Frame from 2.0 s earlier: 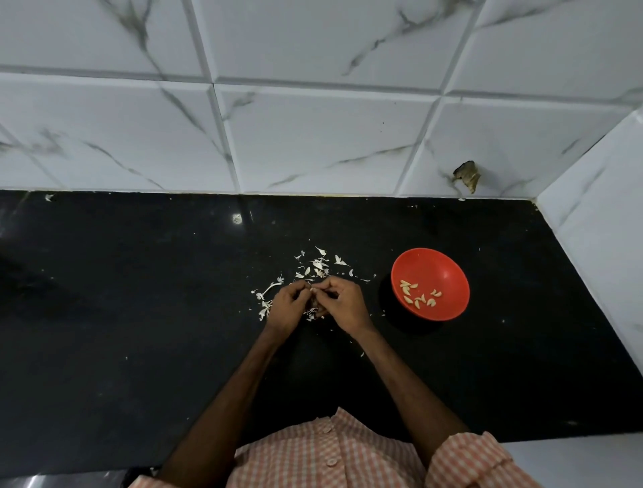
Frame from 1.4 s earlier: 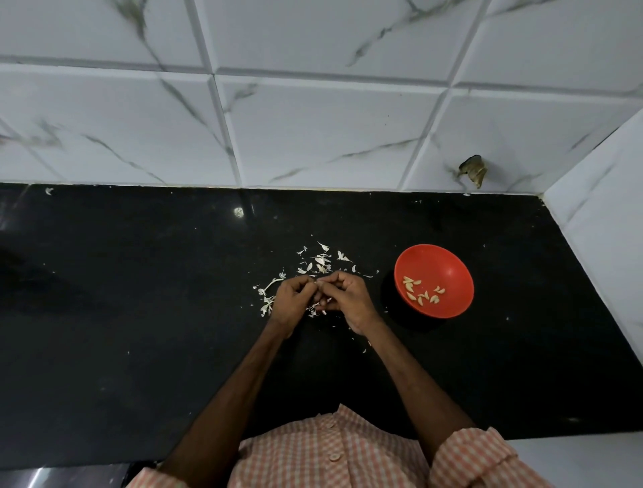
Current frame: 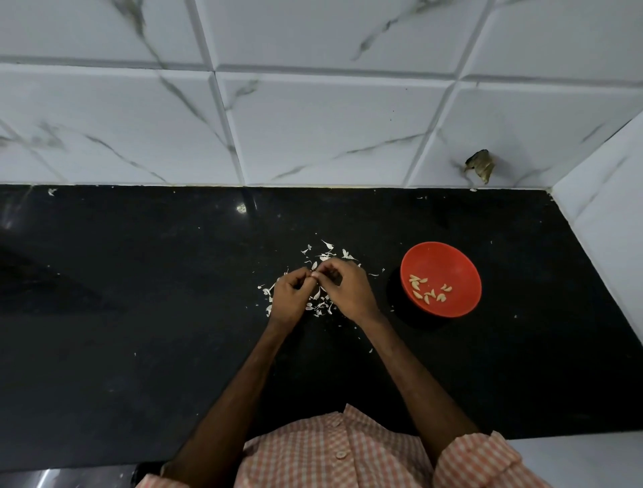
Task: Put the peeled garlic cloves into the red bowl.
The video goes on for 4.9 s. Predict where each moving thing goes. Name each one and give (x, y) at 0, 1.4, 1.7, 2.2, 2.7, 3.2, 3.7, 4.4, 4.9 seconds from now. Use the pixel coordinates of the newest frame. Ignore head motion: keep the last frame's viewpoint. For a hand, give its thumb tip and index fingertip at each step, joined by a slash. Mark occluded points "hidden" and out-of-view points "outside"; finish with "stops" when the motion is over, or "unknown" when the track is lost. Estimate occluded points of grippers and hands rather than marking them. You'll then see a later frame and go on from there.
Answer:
small garlic clove: (312, 275) (315, 265) (319, 266) (322, 265) (318, 260) (318, 260) (313, 258) stops
left hand: (314, 277)/(317, 289) (313, 269)/(317, 282) (311, 267)/(315, 284) (320, 268)/(321, 284) (313, 266)/(318, 280) (316, 264)/(317, 280) (309, 260)/(310, 278) (303, 258)/(301, 277) (305, 261)/(302, 279)
right hand: (315, 273)/(317, 273) (321, 266)/(316, 268) (327, 266)/(323, 260) (324, 264)/(319, 264) (320, 264)/(317, 258) (322, 258)/(320, 257) (319, 256)/(314, 253) (316, 261)/(309, 254) (314, 262)/(310, 252)

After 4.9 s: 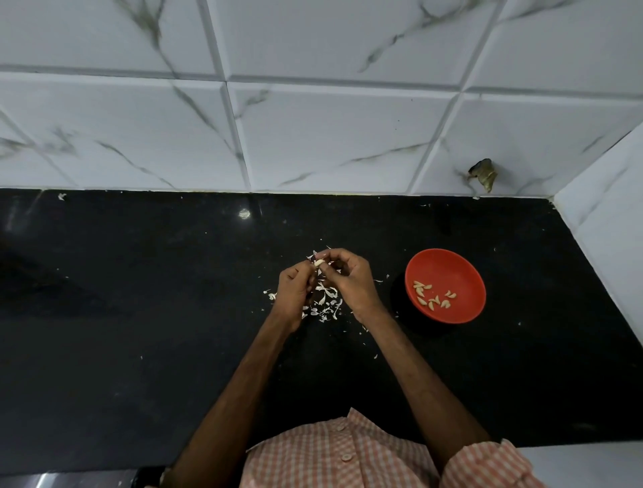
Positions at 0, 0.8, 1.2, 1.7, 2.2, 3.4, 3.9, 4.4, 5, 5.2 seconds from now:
left hand: (311, 266)/(309, 284) (316, 264)/(321, 262) (323, 265)/(323, 260) (320, 267)/(320, 265) (319, 264)/(325, 270) (311, 259)/(316, 263) (312, 263)/(324, 270) (319, 268)/(320, 264) stops
right hand: (321, 267)/(317, 257) (329, 262)/(326, 256) (328, 260)/(329, 255) (328, 263)/(323, 256) (325, 261)/(326, 249) (315, 266)/(317, 267) (319, 268)/(320, 271) (322, 268)/(329, 270) (346, 259)/(334, 246) (341, 260)/(336, 250)

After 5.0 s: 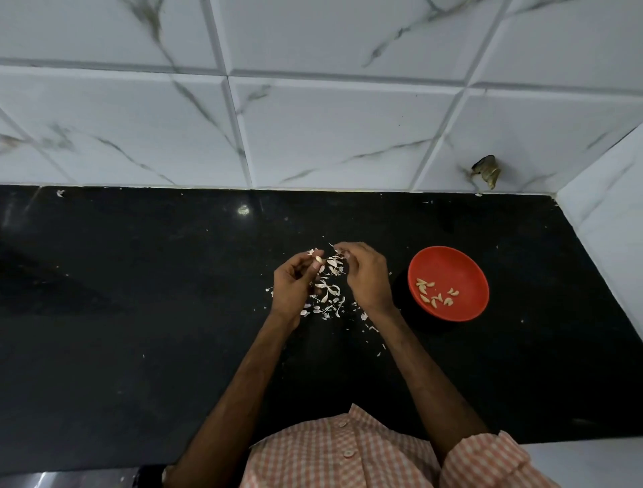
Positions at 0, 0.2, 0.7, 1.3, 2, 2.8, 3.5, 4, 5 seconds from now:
right hand: (349, 257)/(338, 244) (345, 258)/(340, 248) (324, 267)/(313, 250) (322, 270)/(322, 261) (325, 262)/(322, 248) (316, 267)/(330, 246) (342, 258)/(334, 261) (326, 259)/(325, 261) (335, 252)/(343, 265)

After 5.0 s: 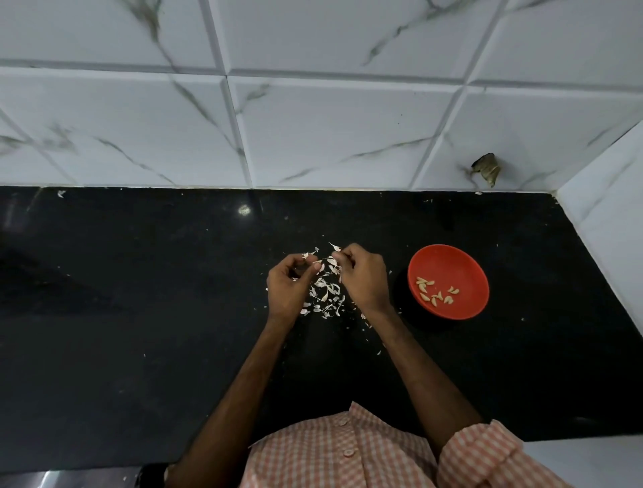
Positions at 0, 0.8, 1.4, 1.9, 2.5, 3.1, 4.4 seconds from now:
small garlic clove: (318, 263) (315, 264) (338, 258) (435, 280) stops
left hand: (318, 266)/(314, 261) (316, 268)/(316, 261) (339, 266)/(334, 253) (391, 246)/(393, 254) (334, 297)/(330, 293) (321, 287)/(317, 282) (324, 279)/(325, 293)
right hand: (334, 251)/(342, 263) (335, 256)/(334, 243) (361, 242)/(339, 246) (458, 259)/(435, 255) (444, 255)/(433, 253) (342, 283)/(336, 285) (334, 285)/(328, 283)

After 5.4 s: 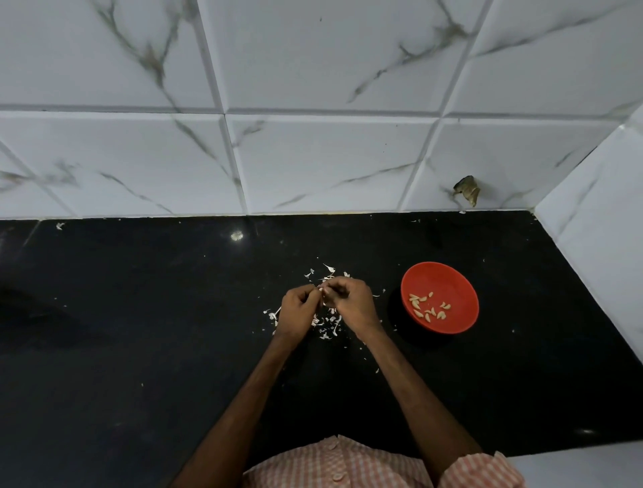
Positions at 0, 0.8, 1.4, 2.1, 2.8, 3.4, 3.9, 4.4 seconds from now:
small garlic clove: (321, 288) (324, 285) (321, 286) (326, 279) (323, 283) (327, 274) stops
left hand: (318, 292)/(315, 309) (320, 287)/(319, 305) (321, 282)/(324, 308) (325, 283)/(325, 294) (322, 284)/(327, 295) (324, 278)/(323, 290) (322, 276)/(327, 287) (321, 275)/(322, 272)
right hand: (325, 291)/(321, 289) (327, 280)/(322, 280) (341, 276)/(337, 271) (332, 279)/(328, 278) (327, 277)/(326, 279) (333, 277)/(329, 275) (332, 274)/(327, 273) (329, 269)/(326, 269)

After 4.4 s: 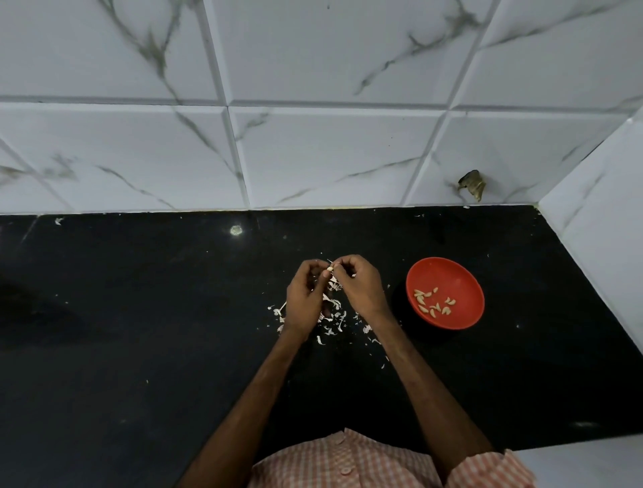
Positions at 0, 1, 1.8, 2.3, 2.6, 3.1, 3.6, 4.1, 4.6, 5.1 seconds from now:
small garlic clove: (330, 269) (327, 268) (321, 266) (325, 266) (327, 265) (325, 266) (303, 261) (316, 265) (325, 266) (324, 263)
left hand: (327, 271)/(328, 268) (324, 270)/(325, 266) (316, 268)/(319, 268) (319, 269)/(324, 263) (324, 271)/(328, 265) (318, 268)/(324, 268) (302, 263)/(308, 263) (313, 269)/(316, 264) (323, 271)/(324, 266) (320, 266)/(323, 259)

